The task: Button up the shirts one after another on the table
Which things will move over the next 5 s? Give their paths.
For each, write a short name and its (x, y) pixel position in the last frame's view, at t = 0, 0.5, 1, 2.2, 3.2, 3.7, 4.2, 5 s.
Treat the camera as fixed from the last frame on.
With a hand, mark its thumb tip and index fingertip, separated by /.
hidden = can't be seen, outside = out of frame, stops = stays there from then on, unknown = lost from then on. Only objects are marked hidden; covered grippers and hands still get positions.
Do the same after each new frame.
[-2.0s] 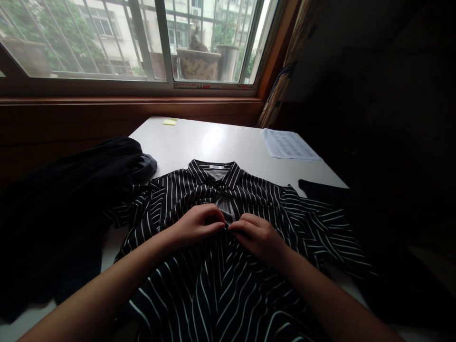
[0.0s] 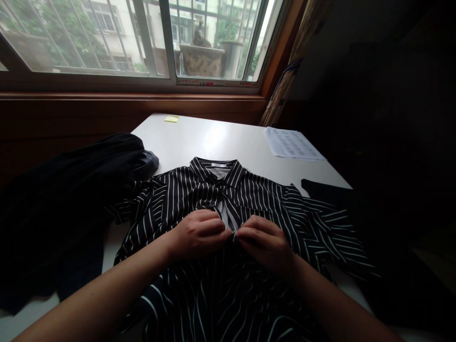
left hand: (227, 238)/(231, 237) (227, 236)/(228, 240) (229, 236)/(234, 231) (229, 242)/(228, 245) (225, 237)/(223, 242) (230, 243)/(226, 245) (228, 243)/(221, 249) (229, 248)/(217, 257)
right hand: (241, 238)/(235, 237) (241, 239)/(234, 234) (243, 236)/(234, 235) (244, 240)/(237, 236) (243, 241)/(235, 234) (243, 238)/(233, 233) (243, 240)/(233, 234) (245, 247)/(237, 245)

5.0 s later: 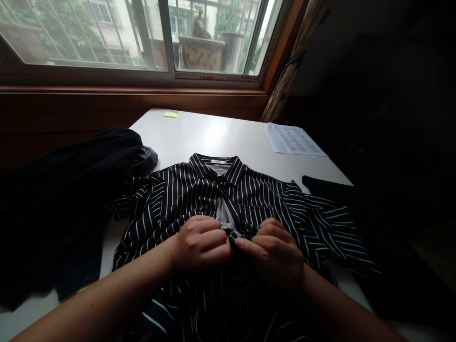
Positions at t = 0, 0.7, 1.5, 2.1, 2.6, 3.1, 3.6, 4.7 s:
left hand: (230, 245)/(217, 253) (226, 237)/(227, 239) (226, 237)/(219, 242) (225, 234)/(218, 240) (228, 230)/(235, 224) (229, 229)/(235, 226) (229, 225)/(229, 221) (206, 195)/(202, 195)
right hand: (246, 244)/(237, 242) (240, 249)/(243, 245) (238, 237)/(236, 234) (232, 256)/(234, 234) (239, 234)/(235, 231) (241, 237)/(236, 234) (246, 231)/(239, 228) (257, 214)/(256, 211)

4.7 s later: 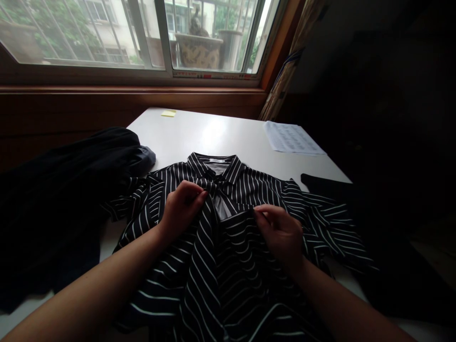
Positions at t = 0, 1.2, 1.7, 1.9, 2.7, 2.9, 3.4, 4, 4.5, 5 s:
left hand: (204, 194)/(200, 194) (203, 189)/(204, 179) (233, 228)/(239, 211) (233, 218)/(238, 217) (226, 209)/(232, 216) (231, 221)/(234, 224) (230, 226)/(230, 229) (230, 229)/(227, 230) (229, 234)/(234, 231) (229, 240)/(230, 239)
right hand: (255, 213)/(254, 209) (234, 223)/(232, 212) (239, 222)/(237, 221) (244, 218)/(240, 221) (240, 222)/(238, 220) (239, 223)/(236, 221) (235, 231)/(232, 227) (237, 226)/(233, 227) (243, 225)/(235, 230) (240, 237)/(237, 242)

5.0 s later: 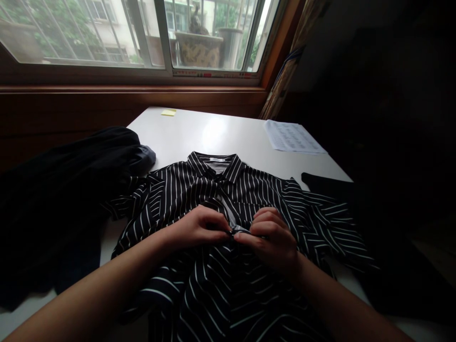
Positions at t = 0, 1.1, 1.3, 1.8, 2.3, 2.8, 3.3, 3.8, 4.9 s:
black shirt with white pinstripes: (227, 244) (226, 241) (226, 241) (227, 241) (226, 241) (227, 241) (226, 238) (228, 234) (228, 224)
left hand: (229, 238)/(230, 238) (229, 228)/(231, 230) (227, 227)/(231, 229) (225, 226)/(232, 223) (209, 202)/(209, 202) (191, 183)/(195, 186) (191, 180)/(195, 185) (266, 331)/(273, 320) (196, 181)/(203, 179)
right hand: (240, 236)/(237, 241) (243, 226)/(234, 224) (242, 225)/(234, 223) (243, 226)/(234, 224) (245, 226)/(240, 223) (275, 201)/(274, 198) (271, 195)/(271, 192) (262, 197)/(247, 198) (247, 271)/(232, 275)

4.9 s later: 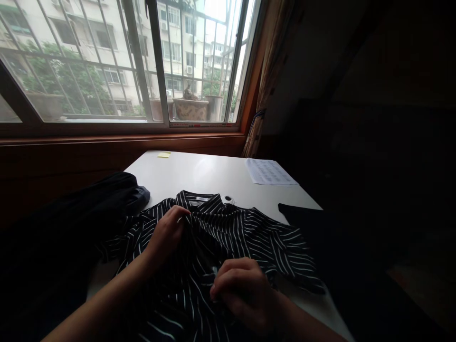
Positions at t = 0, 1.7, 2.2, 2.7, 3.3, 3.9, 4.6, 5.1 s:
black shirt with white pinstripes: (210, 256) (220, 269) (140, 252) (63, 236) (81, 240) (58, 242) (44, 256) (44, 256)
dark navy garment with striped trim: (349, 266) (349, 266) (349, 266) (349, 266) (349, 266) (349, 266) (359, 270) (257, 259)
left hand: (184, 218)/(191, 215) (208, 272)/(209, 235) unknown

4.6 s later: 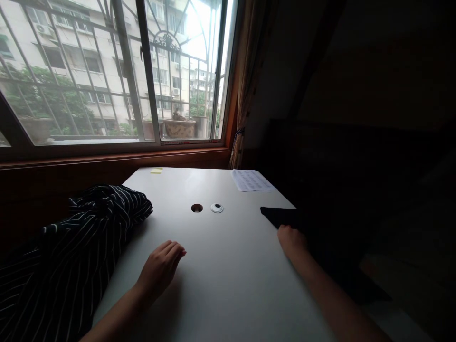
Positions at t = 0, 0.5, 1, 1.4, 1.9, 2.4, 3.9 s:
dark navy garment with striped trim: (321, 252) (236, 254) (209, 251) (210, 249) (212, 265) (218, 274) (218, 252)
left hand: (183, 252)/(183, 259) (185, 256)/(188, 251) (188, 266)/(194, 246) (163, 235)/(164, 221) (169, 244)/(166, 227) (205, 297)/(219, 290) (150, 230)/(152, 224)
right hand: (275, 231)/(280, 225) (255, 206)/(249, 209) (251, 196)/(247, 194) (260, 213)/(258, 217) (260, 243)/(244, 228) (240, 260)/(230, 263) (254, 228)/(250, 223)

